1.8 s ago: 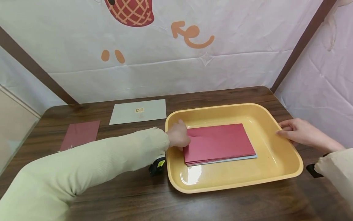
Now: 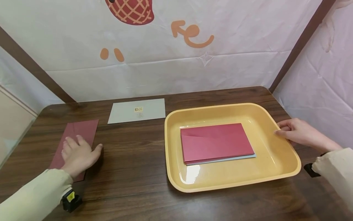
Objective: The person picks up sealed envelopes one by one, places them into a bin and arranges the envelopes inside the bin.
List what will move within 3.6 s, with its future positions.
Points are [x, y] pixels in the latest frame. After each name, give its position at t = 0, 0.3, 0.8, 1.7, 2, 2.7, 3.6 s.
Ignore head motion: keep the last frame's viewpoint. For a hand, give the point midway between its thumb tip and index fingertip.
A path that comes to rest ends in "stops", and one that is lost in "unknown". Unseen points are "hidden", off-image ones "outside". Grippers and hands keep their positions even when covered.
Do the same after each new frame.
maroon envelope with silver flower emblem: [74, 147] [74, 147] [74, 148] [81, 143] [80, 143] [87, 143] [107, 146]
left hand: [82, 139] [70, 142] [70, 144] [83, 141] [75, 139] [84, 144] [101, 143]

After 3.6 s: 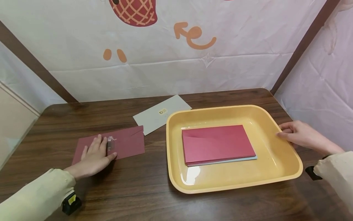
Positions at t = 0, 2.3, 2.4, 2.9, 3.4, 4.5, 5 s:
maroon envelope with silver flower emblem: [110, 145] hidden hidden hidden [131, 132] [179, 129] [201, 133]

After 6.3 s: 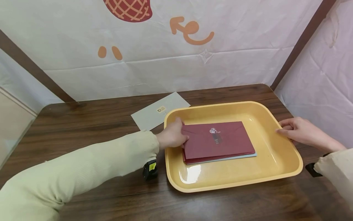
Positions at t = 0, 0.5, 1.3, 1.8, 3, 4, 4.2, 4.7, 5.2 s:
gray envelope with gold seal: [160, 110] [160, 110] [160, 110] [160, 110] [152, 114] [132, 130] stops
left hand: [180, 132] [176, 130] [176, 129] [165, 112] [138, 126] [133, 149] [133, 149] [136, 126] [135, 130]

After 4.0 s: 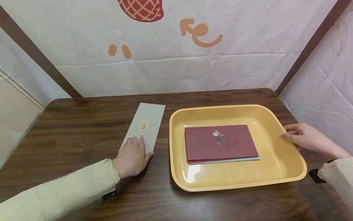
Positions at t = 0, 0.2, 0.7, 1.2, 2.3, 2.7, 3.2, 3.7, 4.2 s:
gray envelope with gold seal: [143, 127] [144, 127] [144, 128] [142, 130] [135, 142] [137, 142] [139, 138] stops
left hand: [139, 146] [138, 146] [142, 124] [141, 128] [130, 140] [121, 131] [117, 134] [111, 129] [108, 135]

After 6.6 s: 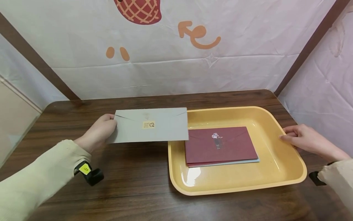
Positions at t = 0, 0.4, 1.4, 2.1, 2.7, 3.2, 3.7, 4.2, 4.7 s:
gray envelope with gold seal: [149, 125] [165, 127] [207, 135] [220, 140] [219, 142] stops
left hand: [109, 120] [127, 119] [170, 123] [184, 129] [179, 131] [180, 134] [181, 136] [178, 123] unknown

